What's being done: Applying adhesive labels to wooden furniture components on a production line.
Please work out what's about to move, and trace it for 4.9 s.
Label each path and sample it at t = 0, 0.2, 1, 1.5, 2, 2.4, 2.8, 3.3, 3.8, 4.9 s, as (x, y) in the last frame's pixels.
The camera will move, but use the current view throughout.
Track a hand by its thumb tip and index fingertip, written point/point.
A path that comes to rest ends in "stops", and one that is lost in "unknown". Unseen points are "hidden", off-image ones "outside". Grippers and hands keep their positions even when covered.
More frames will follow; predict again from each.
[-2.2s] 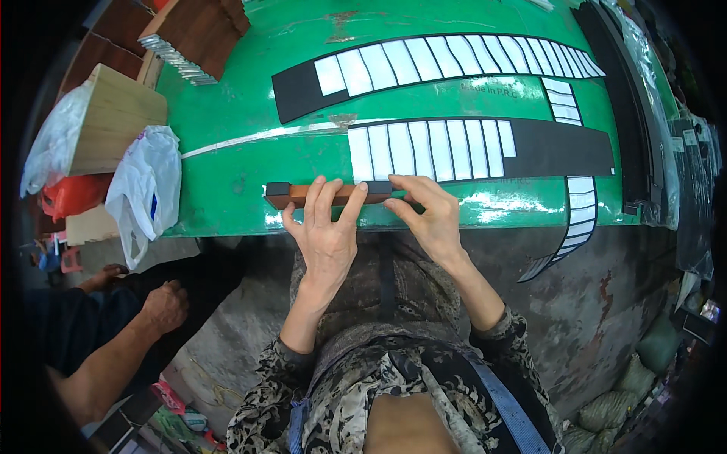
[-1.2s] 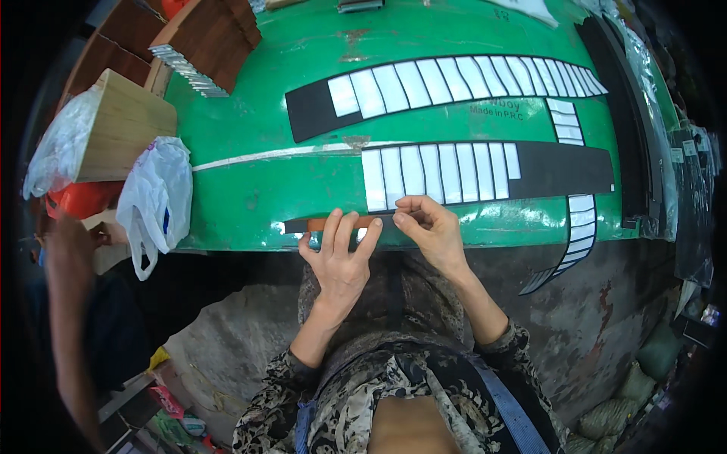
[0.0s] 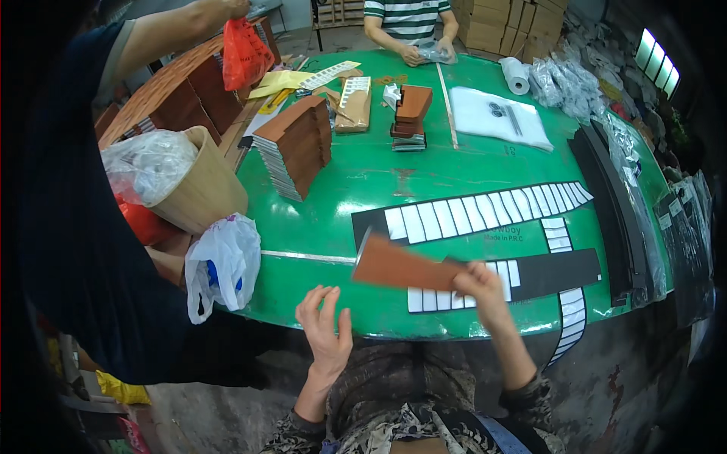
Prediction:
brown wooden furniture leg: (411, 269) (453, 139) (410, 99) stops
brown wooden furniture leg: (289, 118) (289, 118) (289, 118) (310, 120) (370, 330) (361, 304) (363, 311) (422, 336) (443, 334) (414, 323)
black adhesive pad: hidden hidden hidden hidden hidden hidden hidden (519, 292) (513, 295) (504, 288)
left hand: (345, 310)/(336, 290) (340, 300)/(342, 285) (279, 150)/(266, 128) (309, 149)/(295, 119) (353, 315)/(346, 317) (330, 285)/(333, 284) (340, 312)/(337, 296) (379, 337)/(384, 322) (401, 333)/(405, 318) (378, 328)/(376, 312)
right hand: (459, 274)/(460, 275) (481, 147)/(488, 140) (408, 120)/(409, 110) (462, 204)/(459, 193) (396, 339)/(393, 323) (392, 312)/(387, 307) (392, 324)/(389, 313) (521, 296)/(521, 284) (512, 301)/(516, 290) (496, 295)/(505, 286)

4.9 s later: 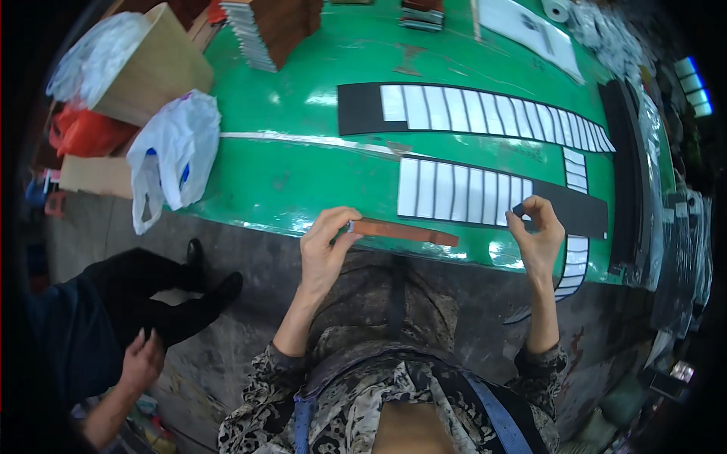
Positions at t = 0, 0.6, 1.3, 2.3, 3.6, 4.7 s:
black adhesive pad: (519, 211) (380, 223) (370, 222) (369, 221) (355, 224) (360, 219)
left hand: (357, 234)/(357, 213) (367, 234)/(362, 209) (368, 232)/(364, 208) (361, 229)/(359, 208) (352, 233)/(368, 219) (369, 152)/(373, 134)
right hand: (507, 216)/(521, 209) (378, 238)/(382, 216) (374, 235)/(378, 216) (400, 233)/(410, 203) (399, 140)/(397, 128) (400, 143)/(412, 127)

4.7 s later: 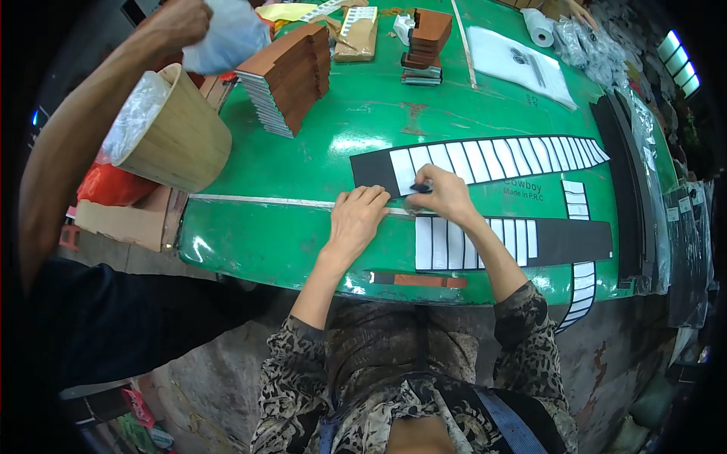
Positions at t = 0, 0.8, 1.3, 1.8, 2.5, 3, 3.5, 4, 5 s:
black adhesive pad: (384, 278) (384, 278) (380, 275) (381, 278) (382, 278) (380, 276) (375, 271) (374, 274) (372, 266)
black adhesive pad: (420, 188) (485, 278) (463, 285) (458, 283) (457, 282) (455, 281) (450, 275) (449, 279) (447, 270)
left hand: (385, 211)/(388, 194) (428, 313)/(439, 299) (428, 302)/(437, 286) (427, 304)/(437, 287) (427, 305)/(438, 288) (425, 302)/(436, 285) (420, 294)/(441, 278) (421, 299)/(437, 281) (395, 308)/(407, 292)
right hand: (412, 200)/(422, 184) (479, 292)/(483, 272) (460, 294)/(466, 278) (458, 292)/(463, 276) (456, 291)/(461, 275) (461, 299)/(472, 263) (455, 286)/(462, 268) (456, 292)/(465, 269) (450, 285)/(454, 269)

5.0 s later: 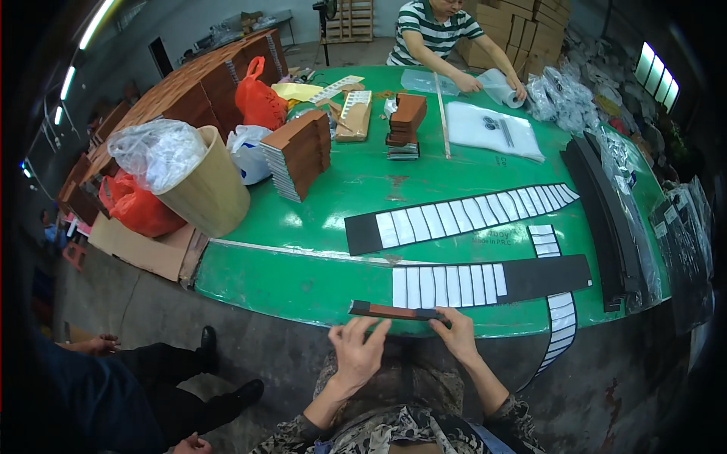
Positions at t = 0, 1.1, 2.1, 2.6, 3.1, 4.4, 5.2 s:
brown wooden furniture leg: (398, 312) (406, 97) (412, 111) stops
brown wooden furniture leg: (293, 128) (293, 128) (293, 128) (293, 128) (293, 128) (356, 324) (415, 344)
left hand: (379, 340)/(387, 322) (291, 271)/(293, 262) (315, 247)/(320, 238) (318, 249)/(325, 238) (288, 198)/(293, 182) (334, 321)/(341, 296) (378, 339)/(378, 323)
right hand: (430, 326)/(434, 312) (415, 111)/(412, 103) (440, 133)/(414, 114) (437, 115)/(416, 103) (462, 214)/(464, 209) (386, 330)/(386, 319) (509, 308)/(509, 293)

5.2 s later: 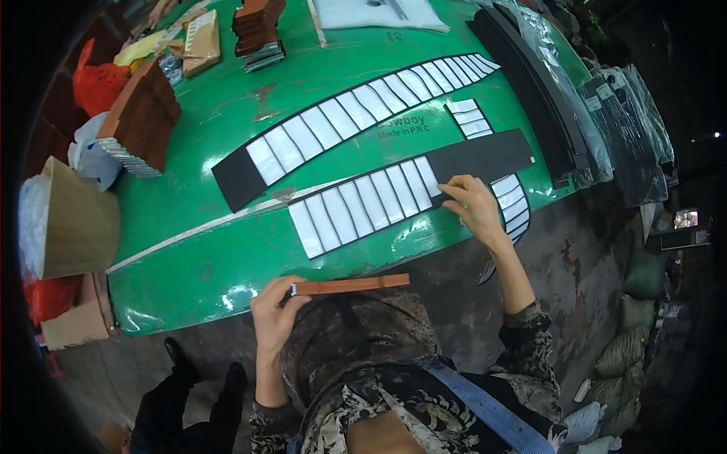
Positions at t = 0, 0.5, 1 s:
brown wooden furniture leg: (351, 285) (354, 263) (353, 264)
black adhesive pad: (440, 200) (436, 202) (458, 193)
left hand: (307, 298)/(298, 281) (317, 277)/(311, 254) (319, 279)/(309, 260)

